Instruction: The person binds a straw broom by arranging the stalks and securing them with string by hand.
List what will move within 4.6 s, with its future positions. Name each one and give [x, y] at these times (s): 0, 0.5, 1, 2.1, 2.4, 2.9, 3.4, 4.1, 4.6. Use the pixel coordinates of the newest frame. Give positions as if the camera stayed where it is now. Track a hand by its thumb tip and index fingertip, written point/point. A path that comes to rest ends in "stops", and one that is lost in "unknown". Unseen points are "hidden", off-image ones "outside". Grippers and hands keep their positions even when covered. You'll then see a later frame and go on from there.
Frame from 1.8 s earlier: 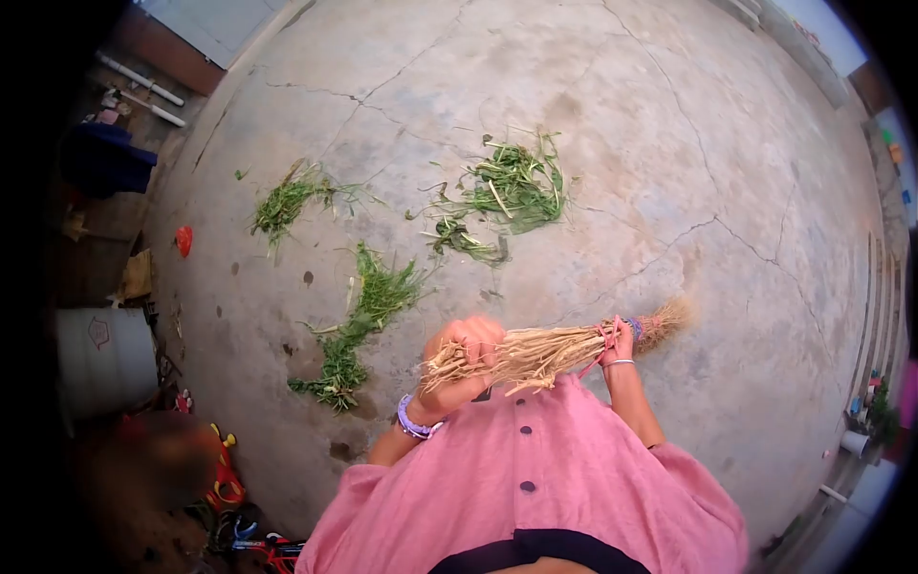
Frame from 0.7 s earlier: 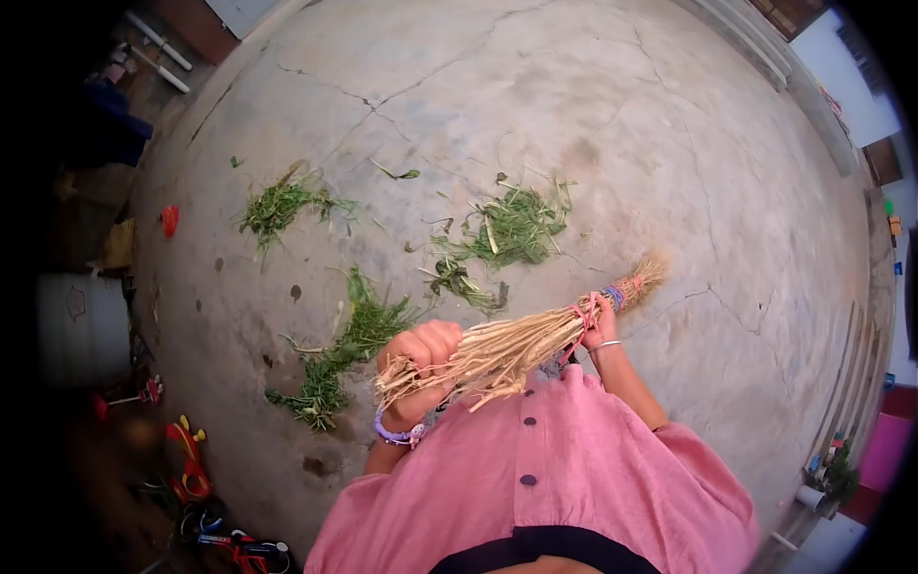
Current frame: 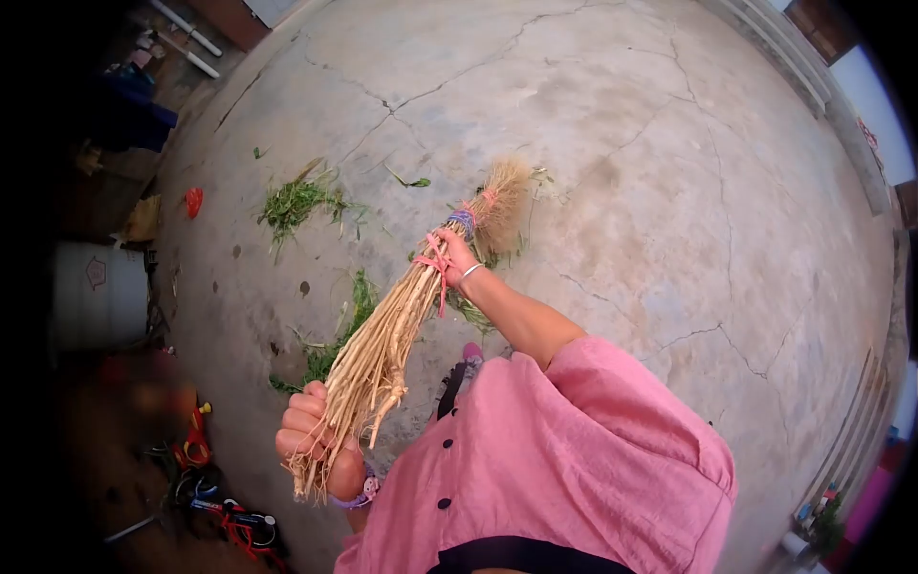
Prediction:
straw broom: [412, 298] [493, 307] [556, 282] [550, 103] [438, 49] [484, 16] [560, 1] outside outside
left hand: [357, 432]/[336, 452] [390, 398]/[355, 394] [509, 297]/[478, 296] [493, 40]/[475, 37] [386, 11]/[365, 18] outside outside outside outside
right hand: [441, 228]/[431, 238] [555, 247]/[540, 253] [593, 251]/[582, 256] [588, 132]/[582, 136] [454, 73]/[448, 81] [525, 34]/[519, 41] [579, 31]/[577, 36] outside outside

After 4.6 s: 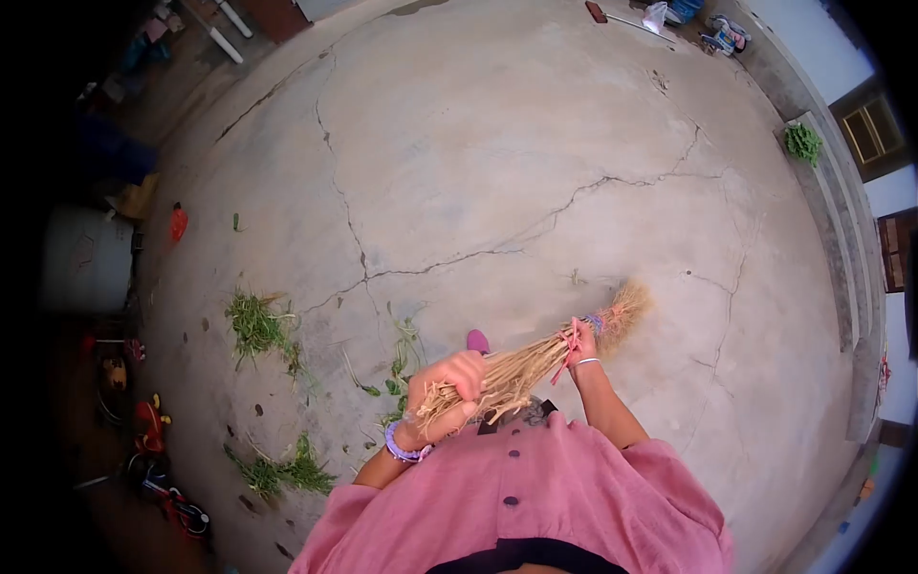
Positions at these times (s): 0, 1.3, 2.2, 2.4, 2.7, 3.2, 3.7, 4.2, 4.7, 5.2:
straw broom: [542, 359] [401, 347] [504, 547] [428, 494] [385, 488] [466, 534] [351, 457] [396, 556] [352, 560] outside
left hand: [471, 407]/[463, 399] [388, 505]/[394, 523] outside outside outside outside outside outside outside outside
right hand: [575, 319]/[567, 323] [389, 284]/[392, 297] [485, 521]/[495, 517] [400, 462]/[410, 461] [350, 443]/[356, 440] [447, 498]/[456, 497] [320, 396]/[329, 400] [399, 531]/[411, 530] [318, 503]/[327, 503] outside

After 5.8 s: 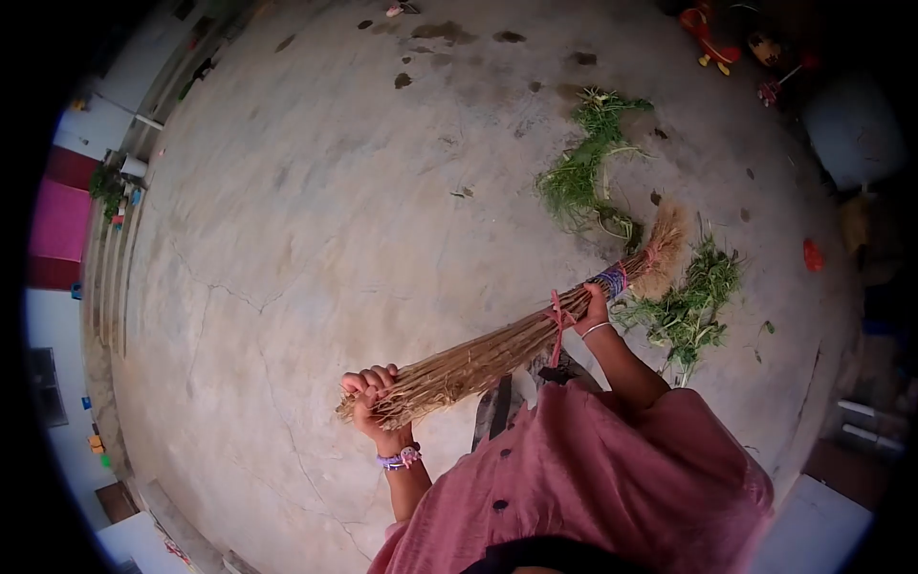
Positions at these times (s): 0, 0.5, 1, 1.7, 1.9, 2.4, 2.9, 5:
straw broom: [531, 333] [439, 310] [553, 236] [609, 154] [556, 111] [608, 73] [529, 18] outside
left hand: [366, 396]/[359, 397] [297, 518]/[288, 515] [448, 255]/[429, 267] [505, 127]/[473, 133] [427, 89]/[423, 64] [522, 21]/[514, 24] outside outside
right hand: [582, 285]/[574, 290] [457, 253]/[446, 264] [569, 205]/[559, 212] [623, 155]/[605, 158] [556, 112]/[543, 119] [642, 94]/[637, 101] [551, 37]/[544, 44] [631, 5]/[626, 7]

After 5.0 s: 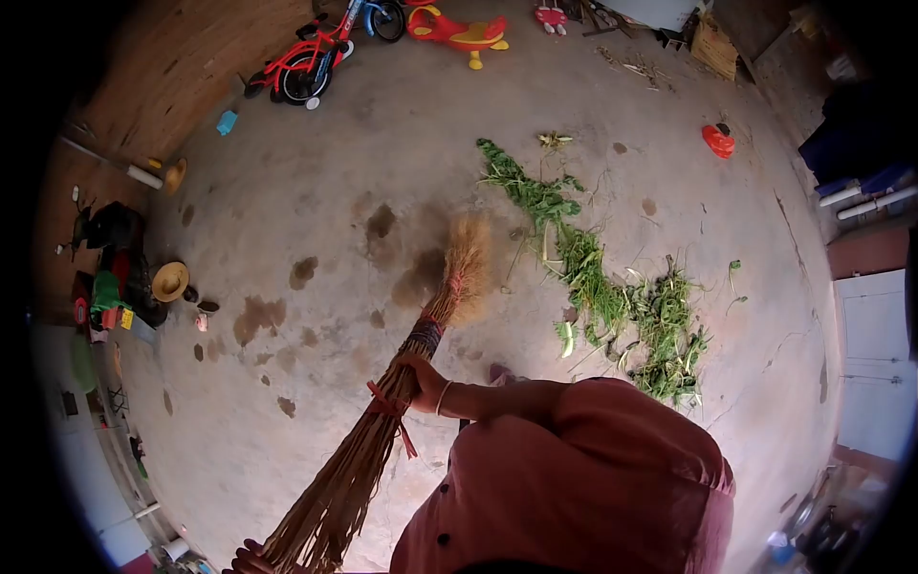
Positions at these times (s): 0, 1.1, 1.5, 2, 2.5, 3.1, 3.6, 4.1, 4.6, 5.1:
straw broom: [384, 409] [260, 267] [336, 219] [273, 177] [416, 79] [363, 32] [369, 4] outside outside outside
left hand: outside [141, 357]/[144, 355] [215, 241]/[211, 243] [144, 230]/[145, 236] [306, 53]/[300, 62] [271, 10]/[261, 18] outside outside outside outside
right hand: [402, 356]/[399, 361] [306, 236]/[305, 244] [419, 194]/[413, 201] [315, 163]/[313, 170] [476, 92]/[471, 101] [407, 50]/[401, 55] [424, 21]/[420, 27] [448, 6]/[441, 8] [571, 20]/[568, 21] [510, 70]/[510, 67]

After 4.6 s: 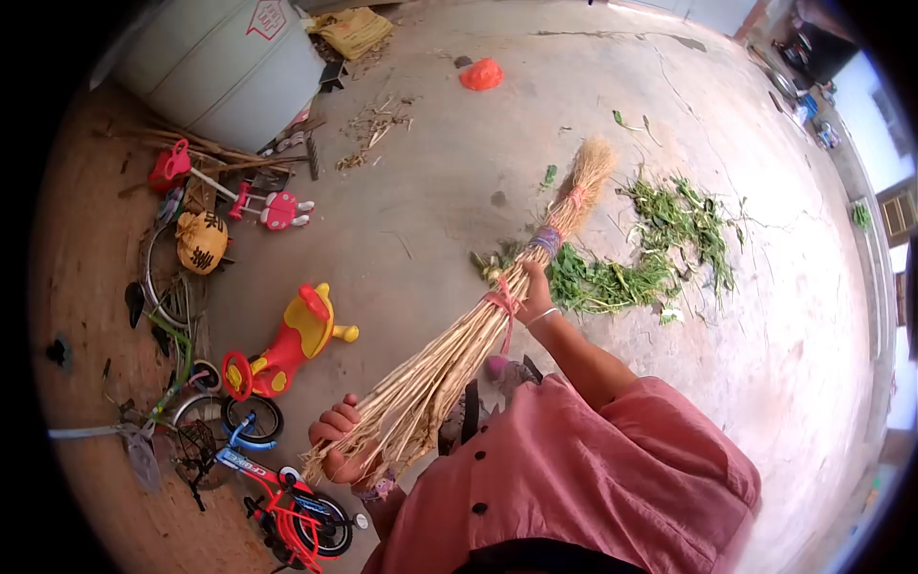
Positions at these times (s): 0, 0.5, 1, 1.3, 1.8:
straw broom: [470, 333] [513, 375] [549, 266] [589, 259] [631, 346]
left hand: [330, 450]/[330, 431] [420, 348]/[419, 344] [530, 380]/[502, 365] [457, 316]/[443, 312] [653, 300]/[640, 303]
right hand: [524, 264]/[513, 265] [582, 375]/[564, 368] [563, 224]/[550, 227] [616, 223]/[603, 221] [647, 343]/[636, 341]

